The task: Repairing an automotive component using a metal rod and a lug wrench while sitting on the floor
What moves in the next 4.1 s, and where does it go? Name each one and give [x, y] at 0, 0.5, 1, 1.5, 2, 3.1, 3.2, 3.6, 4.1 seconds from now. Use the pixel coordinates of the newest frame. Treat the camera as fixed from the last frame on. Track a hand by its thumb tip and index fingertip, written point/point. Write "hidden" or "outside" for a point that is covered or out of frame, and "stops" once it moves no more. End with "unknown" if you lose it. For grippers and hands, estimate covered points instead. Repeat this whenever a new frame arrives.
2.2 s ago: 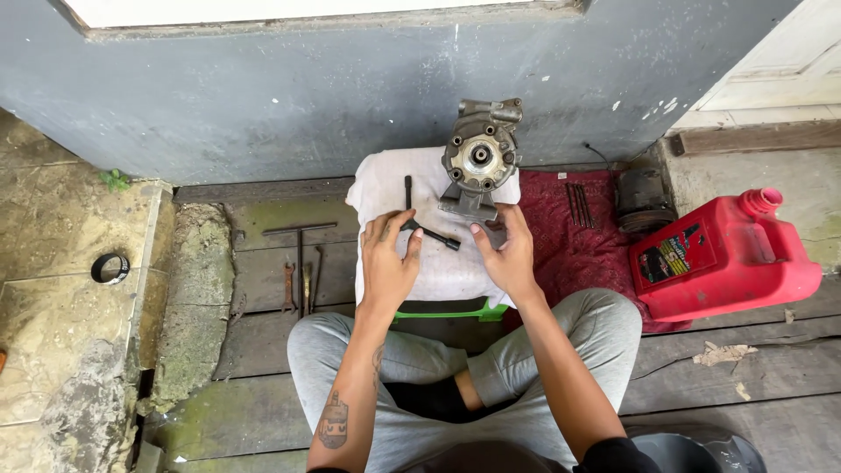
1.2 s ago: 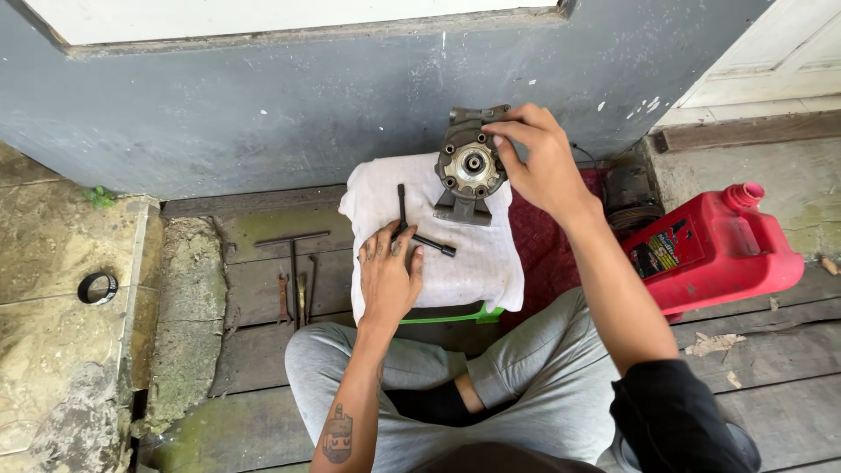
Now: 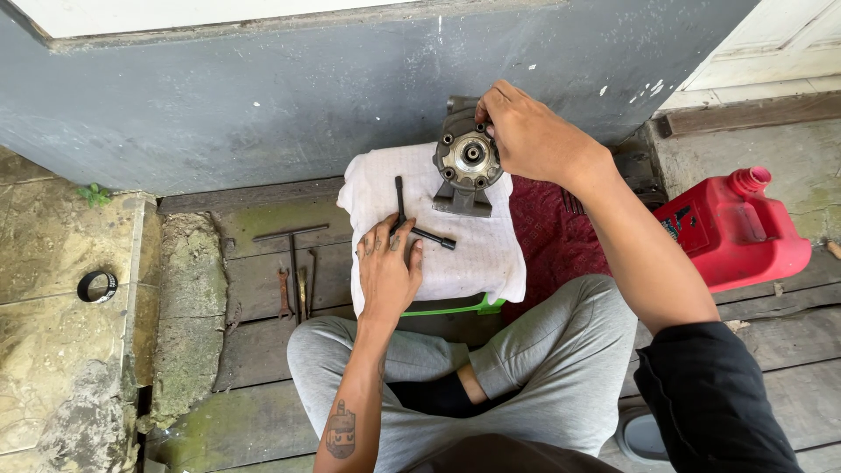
long dark metal bolt: [482, 127] [481, 127] [482, 128] [514, 112] [604, 182] [574, 193] stops
left hand: [419, 244]/[412, 219] [418, 245]/[412, 220] [418, 245]/[411, 220] [414, 244]/[409, 220] [416, 241]/[413, 218] [411, 248]/[400, 230] [412, 247]/[401, 228] [412, 249]/[400, 231] [412, 255]/[402, 235]
right hand: [498, 131]/[488, 122] [499, 133]/[486, 114] [486, 130]/[482, 127] [519, 115]/[515, 111] [606, 178]/[607, 179] [580, 192]/[580, 192] [584, 190]/[581, 189] [581, 211]/[575, 207] [583, 213]/[580, 212]

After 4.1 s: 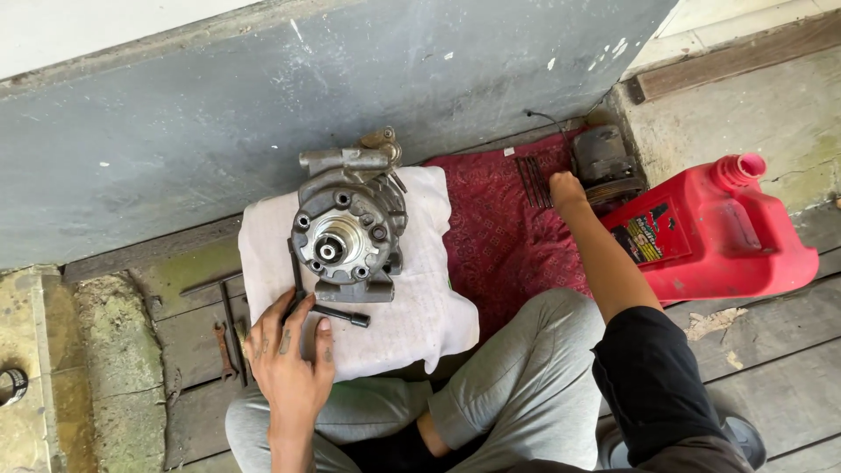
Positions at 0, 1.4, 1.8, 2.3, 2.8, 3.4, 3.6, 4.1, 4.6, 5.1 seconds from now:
left hand: [326, 323]/[312, 300] [536, 209]/[532, 173] [531, 201]/[528, 172] [521, 210]/[523, 180] stops
right hand: [564, 191]/[560, 190] [551, 174]/[552, 166] [558, 170]/[559, 166] [555, 170]/[558, 173] [573, 182]/[572, 187] [568, 193]/[565, 200] [568, 189]/[569, 186] [552, 180]/[547, 165] [571, 205]/[563, 199] [559, 211]/[563, 210]

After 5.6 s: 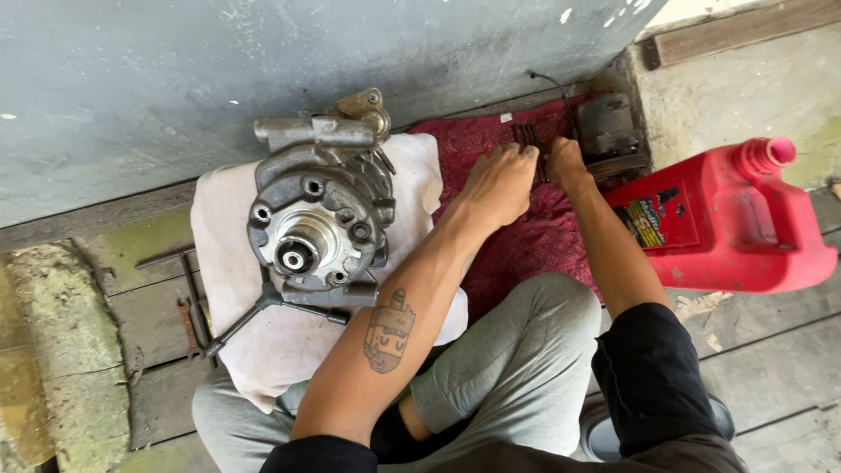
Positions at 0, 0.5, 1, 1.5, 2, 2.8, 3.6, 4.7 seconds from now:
black Y-shaped socket wrench: [269, 297] [269, 297] [269, 297] [269, 297] [269, 297] [269, 297] [277, 318] [387, 346]
long dark metal bolt: [541, 150] [544, 151] [542, 147] [541, 148] [566, 155] stops
left hand: [525, 185]/[528, 157] [523, 187]/[533, 156] [523, 185]/[533, 157] [522, 184]/[533, 157] [531, 179]/[541, 150] [357, 412]/[373, 375] [270, 338]/[285, 311] [396, 340]/[380, 316]
right hand: [546, 154]/[558, 162] [571, 159]/[569, 153] [549, 156]/[560, 154] [552, 153]/[551, 150] [564, 146]/[568, 138] [450, 321]/[502, 228] [357, 335]/[412, 219] [367, 301]/[420, 195]

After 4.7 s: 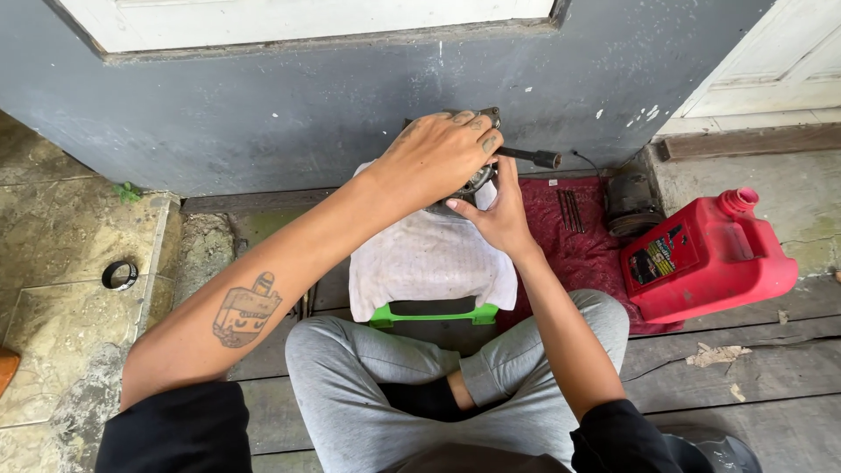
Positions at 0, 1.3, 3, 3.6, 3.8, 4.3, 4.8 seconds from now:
black Y-shaped socket wrench: [484, 147] [506, 151] [488, 151] stops
left hand: [488, 144]/[479, 144] [533, 160]/[502, 171] [458, 161]/[466, 135] [474, 146]/[521, 126] [468, 172]/[470, 164] [473, 143]/[473, 139] [481, 157]/[480, 167]
right hand: [448, 203]/[488, 142] [444, 205]/[477, 153] [452, 203]/[479, 150] [453, 204]/[475, 162] [452, 204]/[478, 153] stops

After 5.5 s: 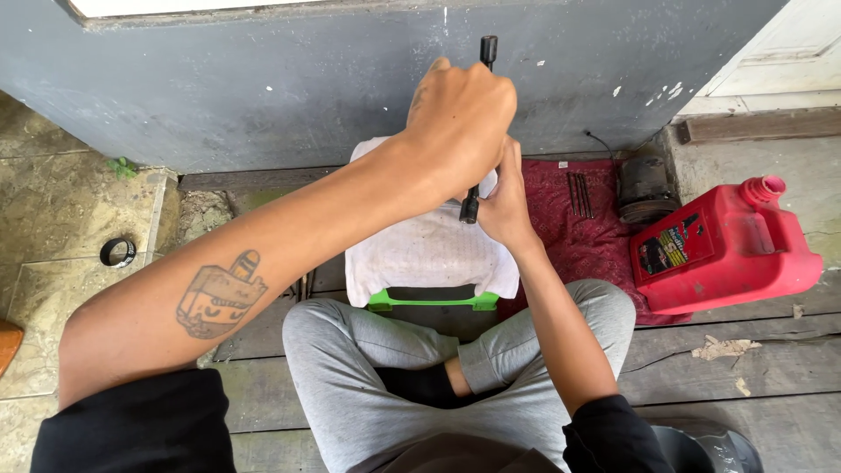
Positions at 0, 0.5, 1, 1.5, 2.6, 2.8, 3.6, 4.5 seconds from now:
left hand: [483, 133]/[482, 129] [465, 143]/[479, 124] [491, 130]/[519, 88] [468, 147]/[470, 150] [479, 147]/[475, 161] [478, 147]/[477, 153] [485, 139]/[478, 140] [490, 119]/[498, 129]

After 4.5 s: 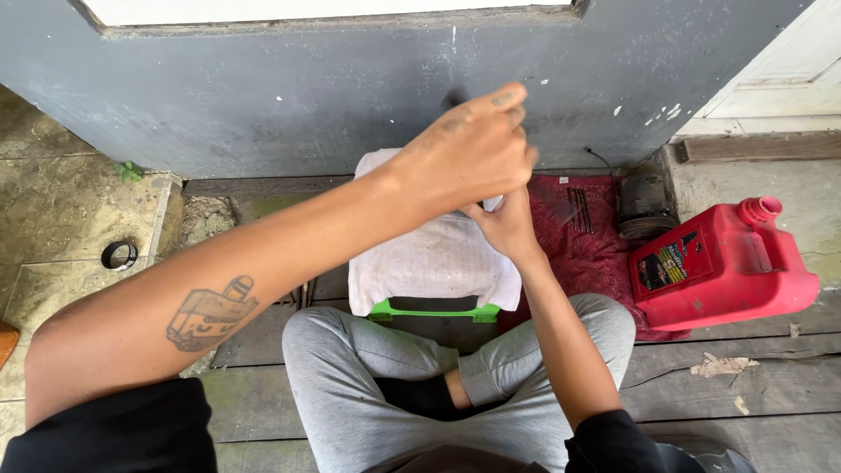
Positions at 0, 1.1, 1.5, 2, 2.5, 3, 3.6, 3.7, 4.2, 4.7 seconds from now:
black Y-shaped socket wrench: [491, 142] [492, 146] [496, 151] [490, 146] [498, 154] stops
left hand: [499, 132]/[506, 141] [496, 134]/[496, 134] [498, 157]/[507, 148] [478, 140]/[473, 148] [488, 160]/[500, 150] [486, 154]/[483, 170] [479, 141]/[515, 105] [456, 156]/[482, 120] [495, 142]/[514, 42] [484, 164]/[492, 168]

